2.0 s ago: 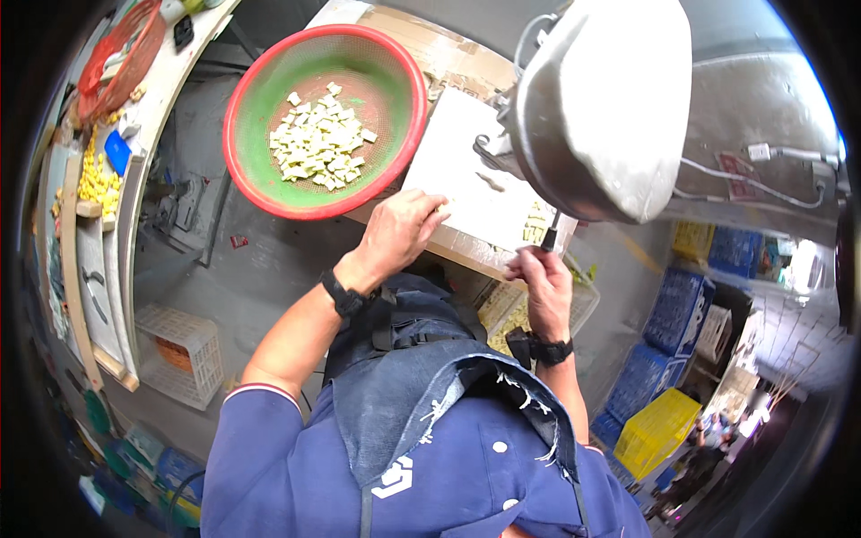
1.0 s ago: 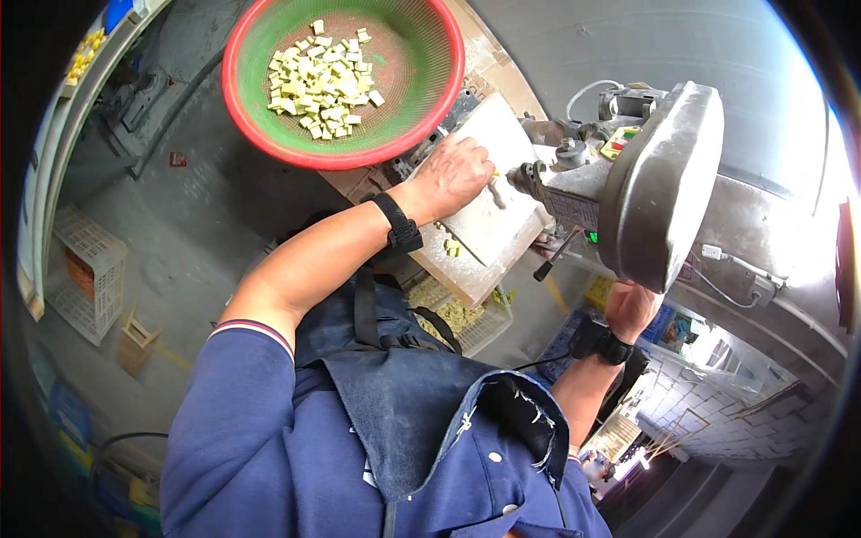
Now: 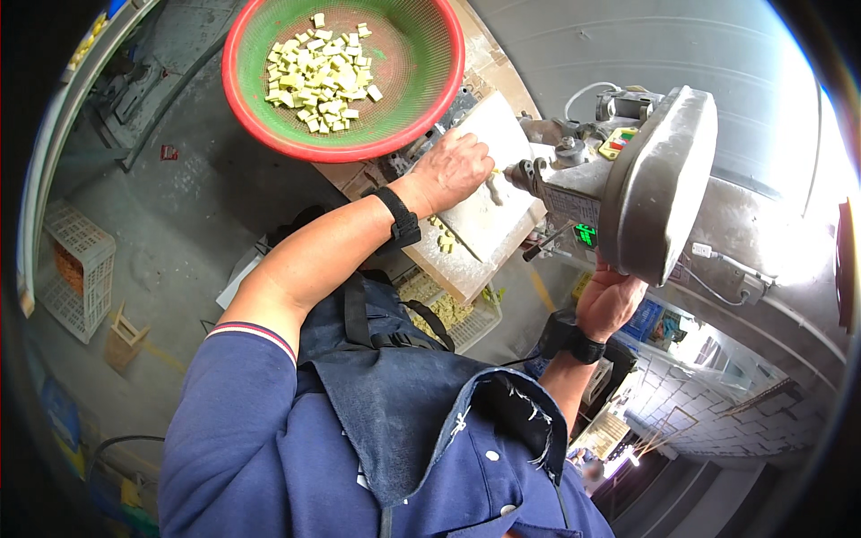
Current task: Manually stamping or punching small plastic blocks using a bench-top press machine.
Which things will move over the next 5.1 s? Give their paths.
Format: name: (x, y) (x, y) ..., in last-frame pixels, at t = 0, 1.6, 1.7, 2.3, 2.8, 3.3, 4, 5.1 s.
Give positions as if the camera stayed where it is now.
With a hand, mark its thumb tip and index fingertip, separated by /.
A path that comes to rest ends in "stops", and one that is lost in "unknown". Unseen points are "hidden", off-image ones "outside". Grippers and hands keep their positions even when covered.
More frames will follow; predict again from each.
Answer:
black-knobbed press feed lever: (549, 241) (555, 225) (554, 239) (580, 230) stops
small pale yellow plastic block: hidden hidden hidden hidden (441, 245) (446, 248) (486, 305) hidden
right hand: (645, 266)/(649, 244) (597, 276)/(604, 261) (621, 263)/(629, 246) (534, 262)/(531, 254) (431, 249)/(444, 247) (441, 250)/(447, 249) (480, 307)/(484, 298) (428, 234)/(437, 233)

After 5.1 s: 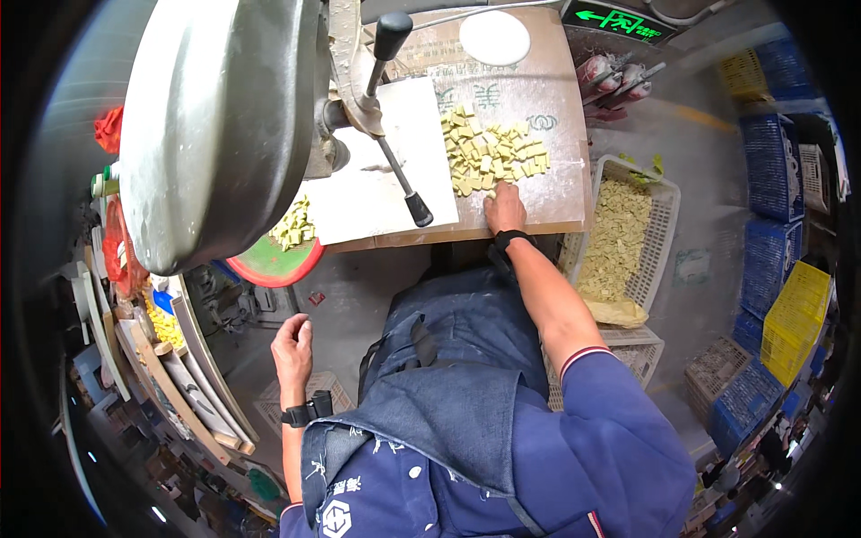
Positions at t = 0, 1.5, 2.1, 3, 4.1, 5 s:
black-knobbed press feed lever: (374, 129) (374, 129) (374, 129) (374, 129) (374, 129) (420, 161)
small pale yellow plastic block: (494, 191) (457, 280) (439, 288) (416, 286) (367, 163) (364, 157)
left hand: (307, 323)/(305, 317) (450, 296)/(450, 273) (437, 303)/(440, 276) (408, 295)/(405, 277) (366, 173)/(358, 166) (355, 167)/(360, 161)
right hand: (488, 199)/(499, 188) (473, 258)/(461, 264) (454, 266)/(448, 269) (425, 295)/(418, 277) (524, 136)/(513, 125) (486, 2)/outside

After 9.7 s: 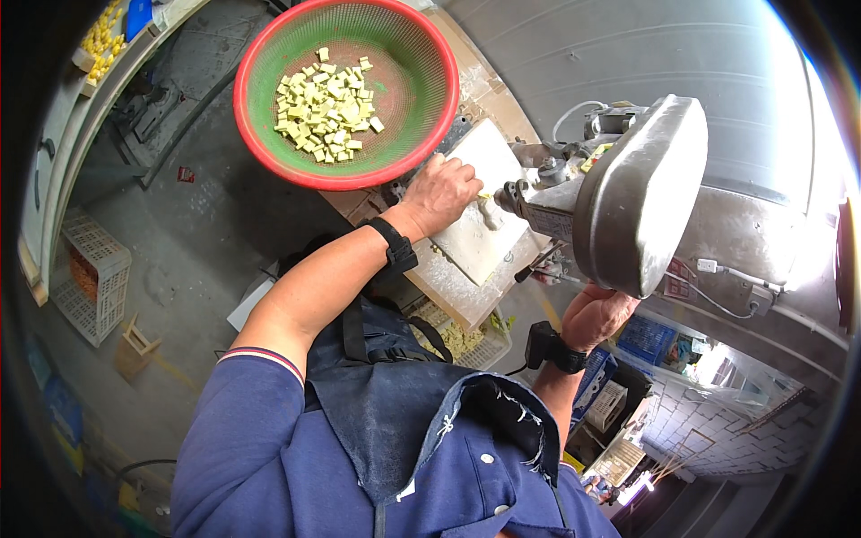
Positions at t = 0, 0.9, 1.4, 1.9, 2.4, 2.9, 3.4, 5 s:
black-knobbed press feed lever: (543, 258) (543, 258) (543, 259) (543, 258) (544, 259) (542, 259) (545, 258) (561, 242)
right hand: (634, 281)/(639, 262) (633, 281)/(638, 261) (635, 281)/(637, 262) (635, 281)/(638, 262) (634, 280)/(637, 263) (636, 281)/(640, 261) (636, 278)/(644, 259) (597, 299)/(595, 289)

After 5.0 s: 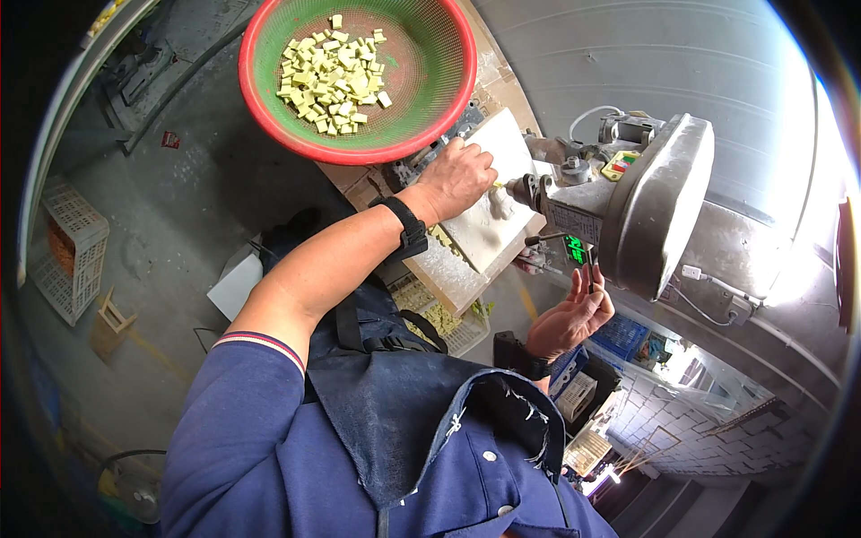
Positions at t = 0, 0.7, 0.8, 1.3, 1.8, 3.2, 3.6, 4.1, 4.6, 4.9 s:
black-knobbed press feed lever: (568, 238) (568, 238) (565, 240) (555, 260) (558, 268) hidden hidden hidden (582, 250) (582, 250)
small pale yellow plastic block: (498, 184) (496, 185) (495, 185) (492, 186) (428, 147) hidden hidden hidden hidden hidden
small pale yellow plastic block: hidden hidden hidden hidden hidden hidden hidden hidden (475, 265) (472, 244)
left hand: (484, 176)/(482, 179) (483, 178)/(481, 181) (482, 178)/(482, 181) (482, 181)/(481, 179) (425, 154)/(416, 148) (675, 501)/(667, 402) (716, 533)/(679, 414) (692, 465)/(644, 417) (526, 356)/(508, 346) (353, 333)/(340, 333)
right hand: (599, 296)/(596, 286) (593, 296)/(593, 287) (600, 294)/(601, 286) (627, 267)/(636, 249) (633, 264)/(630, 254) (627, 258)/(633, 255) (601, 266)/(607, 254) (480, 295)/(477, 289) (473, 269)/(481, 265) (471, 247)/(478, 245)

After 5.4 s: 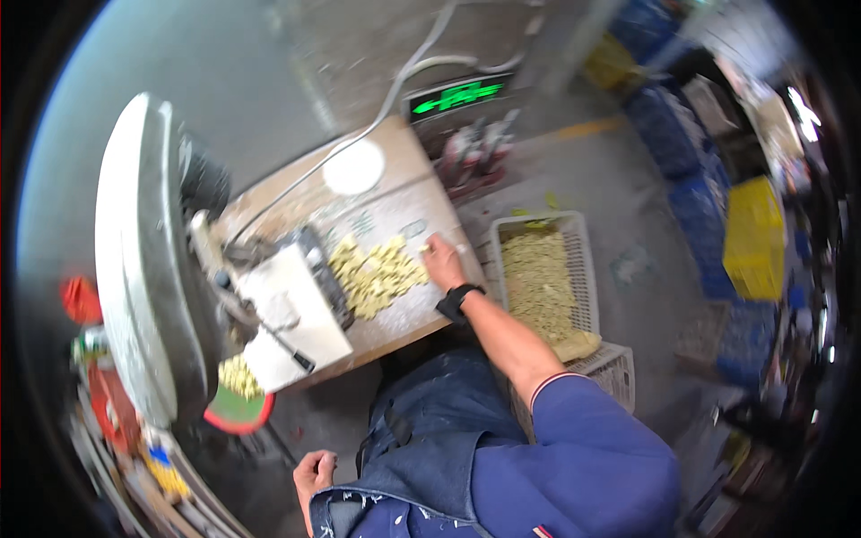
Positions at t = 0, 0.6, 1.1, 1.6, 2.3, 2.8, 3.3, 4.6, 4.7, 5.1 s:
small pale yellow plastic block: (425, 247) (321, 362) (315, 365) (319, 394) (297, 419) (288, 407) (273, 362) hidden hidden hidden
left hand: (328, 455)/(332, 457) (324, 372)/(321, 361) (319, 352)/(320, 329) (316, 402)/(308, 390) (286, 413)/(301, 420) (282, 420)/(287, 405) (277, 370)/(267, 364) (312, 479)/(310, 478) (314, 476)/(312, 475) (308, 460)/(306, 456)
right hand: (425, 253)/(427, 245) (329, 383)/(328, 369) (321, 399)/(325, 381) (328, 408)/(323, 394) (301, 427)/(287, 404) (292, 410)/(287, 400) (322, 380)/(318, 368) (435, 262)/(438, 255) (433, 262)/(435, 256) (431, 257)/(436, 249)

